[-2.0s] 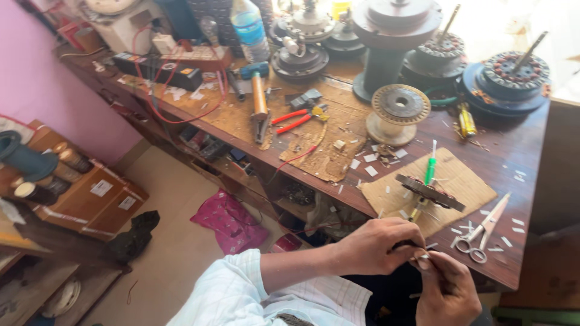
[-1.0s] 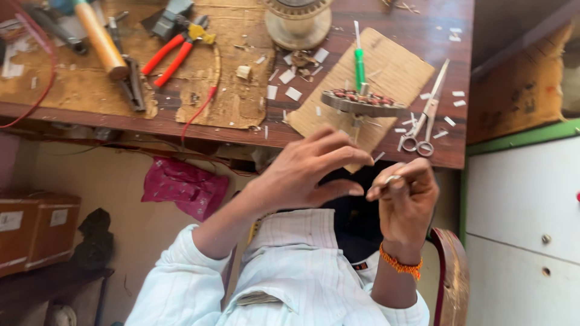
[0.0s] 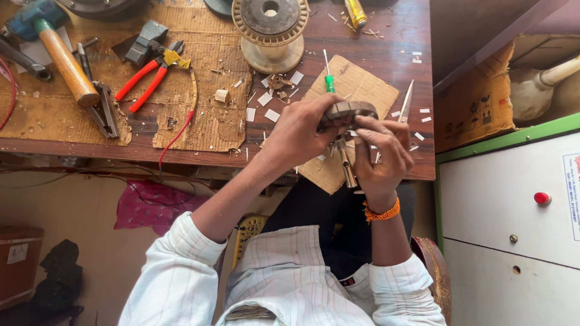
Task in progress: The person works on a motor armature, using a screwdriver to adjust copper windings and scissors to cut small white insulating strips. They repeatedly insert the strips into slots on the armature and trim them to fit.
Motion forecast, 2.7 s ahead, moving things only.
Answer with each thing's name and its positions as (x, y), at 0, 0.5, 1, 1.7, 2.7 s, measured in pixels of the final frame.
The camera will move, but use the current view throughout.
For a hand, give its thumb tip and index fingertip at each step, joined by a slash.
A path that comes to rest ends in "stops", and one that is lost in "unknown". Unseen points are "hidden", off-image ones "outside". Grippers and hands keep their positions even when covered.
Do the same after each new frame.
motor armature with copper windings and shaft: (348, 115) (341, 106) (342, 108) (352, 115) (353, 127)
small white insulating strip: (358, 154) (351, 136) (367, 117) (370, 122) (362, 142)
left hand: (342, 128)/(344, 100) (342, 125)/(348, 97) (349, 120)/(346, 103) (363, 133)/(364, 106) (353, 148)/(357, 130)
right hand: (356, 132)/(362, 132) (355, 131)/(363, 131) (369, 117)/(378, 115) (377, 124)/(380, 116) (367, 146)/(371, 141)

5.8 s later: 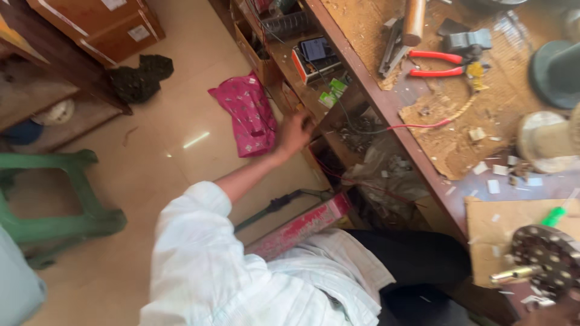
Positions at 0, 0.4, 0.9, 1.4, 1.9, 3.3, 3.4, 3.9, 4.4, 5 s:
motor armature with copper windings and shaft: (546, 258) (544, 260) (542, 262) (539, 264) (577, 274) (563, 280) (566, 280) (555, 278) (543, 277) (547, 279)
left hand: (325, 119)/(324, 114) (338, 67)/(342, 47) (335, 71)/(336, 44) (356, 201)/(367, 195) (523, 270)/(572, 253) (503, 284)/(515, 257) (503, 285)/(515, 258) (491, 283)/(510, 261) (489, 286)/(505, 271) (469, 264)/(511, 265)

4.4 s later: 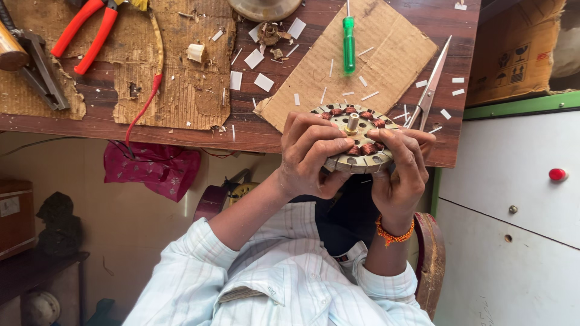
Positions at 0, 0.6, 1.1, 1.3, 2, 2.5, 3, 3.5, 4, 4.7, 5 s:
motor armature with copper windings and shaft: (353, 139) (354, 142) (375, 105) (353, 96) stops
steel scissors: (426, 98) (426, 98) (426, 98) (426, 98) (426, 98) (426, 98) (426, 98) (426, 98) (421, 96) (431, 105) (412, 122)
small white insulating strip: (236, 81) (236, 81) (236, 81) (238, 89) (247, 119) (290, 179) (300, 172) (269, 182) (242, 153) (275, 168) (297, 184)
left hand: (358, 162)/(350, 143) (338, 150)/(353, 129) (383, 97)/(398, 52) (277, 47)/(268, 16) (271, 139)/(255, 112) (292, 166)/(296, 132) (299, 171)/(297, 157) (282, 164)/(279, 159) (261, 134)/(262, 132) (289, 159)/(286, 154) (307, 170)/(308, 171)
right hand: (378, 159)/(384, 131) (377, 144)/(377, 130) (403, 116)/(419, 100) (402, 119)/(414, 106) (419, 143)/(422, 132) (312, 163)/(309, 152) (307, 160)/(307, 153) (317, 153)/(320, 150) (397, 107)/(407, 108) (417, 107)/(424, 106) (410, 114)/(416, 112)

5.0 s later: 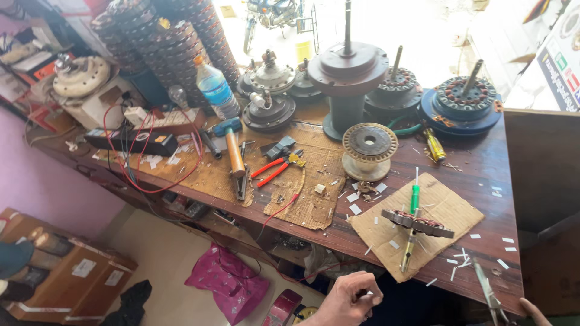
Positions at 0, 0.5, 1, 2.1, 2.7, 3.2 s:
steel scissors: (490, 297) (518, 318) outside (463, 307) (482, 314) (466, 294)
small white insulating strip: (369, 293) hidden hidden (435, 287) (413, 283) (383, 259)
left hand: (376, 298)/(378, 298) outside outside (427, 283)/(433, 278) (407, 280)/(409, 276) (382, 261)/(378, 254)
right hand: (491, 296)/(499, 297) (492, 305)/(500, 303) outside outside/(435, 312) (450, 319)/(438, 298) (424, 309)/(426, 296)

